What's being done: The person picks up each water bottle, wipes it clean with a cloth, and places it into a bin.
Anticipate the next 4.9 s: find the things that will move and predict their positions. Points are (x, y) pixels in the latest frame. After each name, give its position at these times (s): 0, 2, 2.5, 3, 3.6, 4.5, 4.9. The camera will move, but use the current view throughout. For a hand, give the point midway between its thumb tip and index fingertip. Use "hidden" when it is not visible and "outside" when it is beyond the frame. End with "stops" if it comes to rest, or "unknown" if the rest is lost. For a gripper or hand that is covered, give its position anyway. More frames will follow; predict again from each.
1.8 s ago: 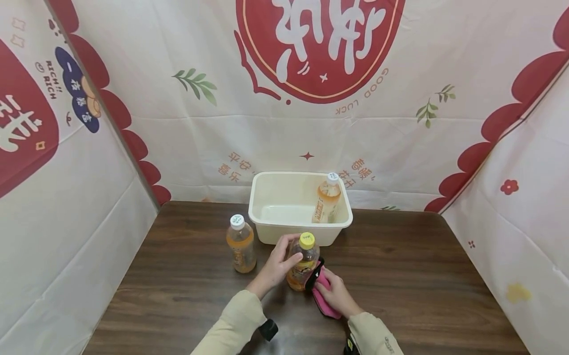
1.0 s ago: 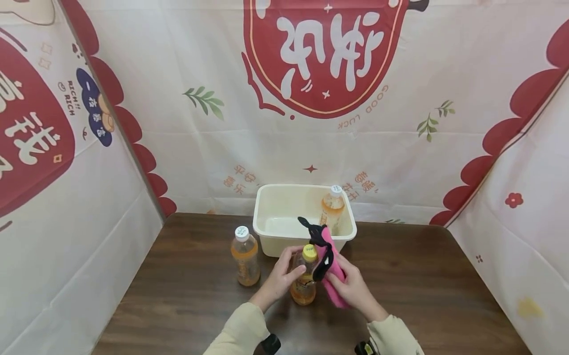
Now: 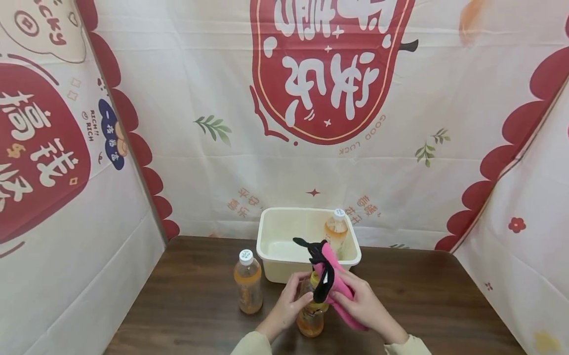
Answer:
yellow-capped plastic bottle: (312, 306) (314, 305) (313, 302) (312, 298) (313, 296) (305, 215) (309, 229)
pink cloth with black trim: (336, 281) hidden (390, 335) stops
left hand: (322, 283) (320, 283) (321, 279) (319, 280) (320, 277) (313, 200) (317, 213)

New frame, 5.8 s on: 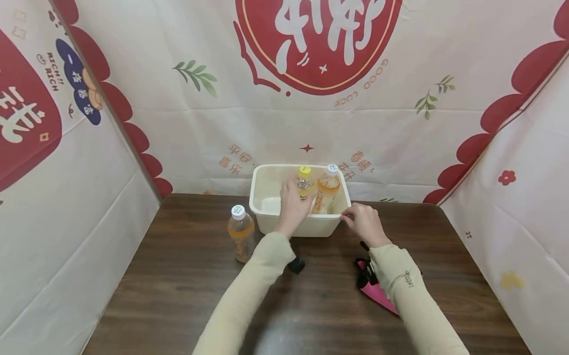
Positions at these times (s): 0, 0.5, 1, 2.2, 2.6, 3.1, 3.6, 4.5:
pink cloth with black trim: (375, 289) (375, 289) (375, 289) (383, 275) (385, 278) (387, 274) (379, 269) (252, 230)
left hand: (316, 184) (254, 216) (245, 219) (248, 221) stops
right hand: (350, 216) (349, 215) (349, 215) (382, 277) (386, 279) (392, 279) (386, 271) (261, 235)

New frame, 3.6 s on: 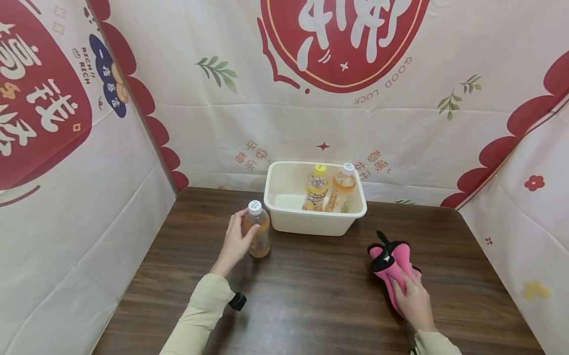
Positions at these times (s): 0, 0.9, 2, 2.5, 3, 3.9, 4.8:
pink cloth with black trim: (396, 270) (271, 226) (270, 220) (275, 246) (275, 248) (274, 258) (273, 244)
right hand: (401, 274) (276, 231) (276, 226) (278, 246) (278, 249) (279, 259) (276, 249)

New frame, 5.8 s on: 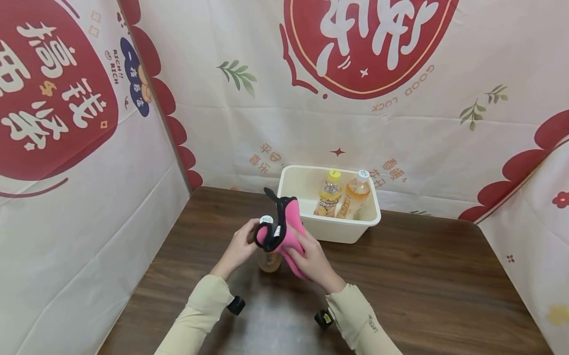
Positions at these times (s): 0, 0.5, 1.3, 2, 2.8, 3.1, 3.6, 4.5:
pink cloth with black trim: (287, 233) (285, 255) (281, 230) (287, 263) (286, 257) (286, 266) (283, 234) (300, 249)
right hand: (292, 239) (288, 257) (289, 236) (291, 260) (289, 254) (290, 262) (287, 236) (303, 249)

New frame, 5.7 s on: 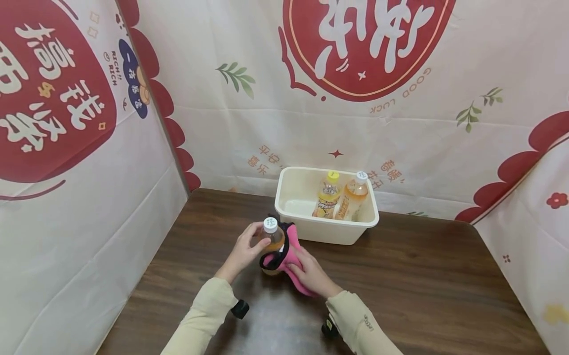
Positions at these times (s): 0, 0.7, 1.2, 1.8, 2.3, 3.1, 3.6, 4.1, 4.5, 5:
pink cloth with black trim: (291, 255) (288, 258) (292, 253) (290, 260) (290, 266) (289, 271) (294, 263) (287, 240) (290, 256) (290, 260)
right hand: (295, 257) (292, 259) (295, 255) (294, 260) (294, 265) (294, 272) (298, 264) (289, 242) (292, 255) (292, 260)

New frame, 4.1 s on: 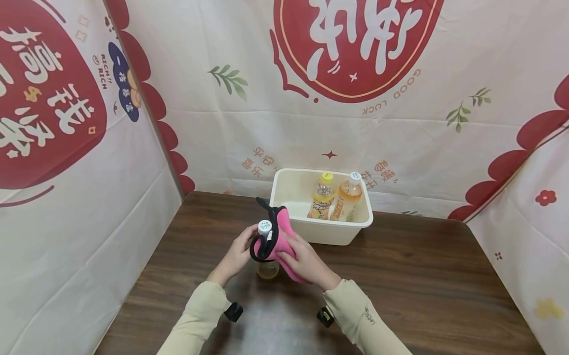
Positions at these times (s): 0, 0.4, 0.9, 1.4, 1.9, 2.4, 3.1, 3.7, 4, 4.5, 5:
pink cloth with black trim: (282, 242) (285, 257) (285, 262) (281, 243) (283, 271) (280, 242) (284, 271) (281, 242) (284, 269) (329, 272) (380, 288)
right hand: (283, 244) (286, 257) (287, 261) (285, 243) (288, 269) (285, 241) (288, 266) (287, 242) (288, 265) (336, 271) (385, 287)

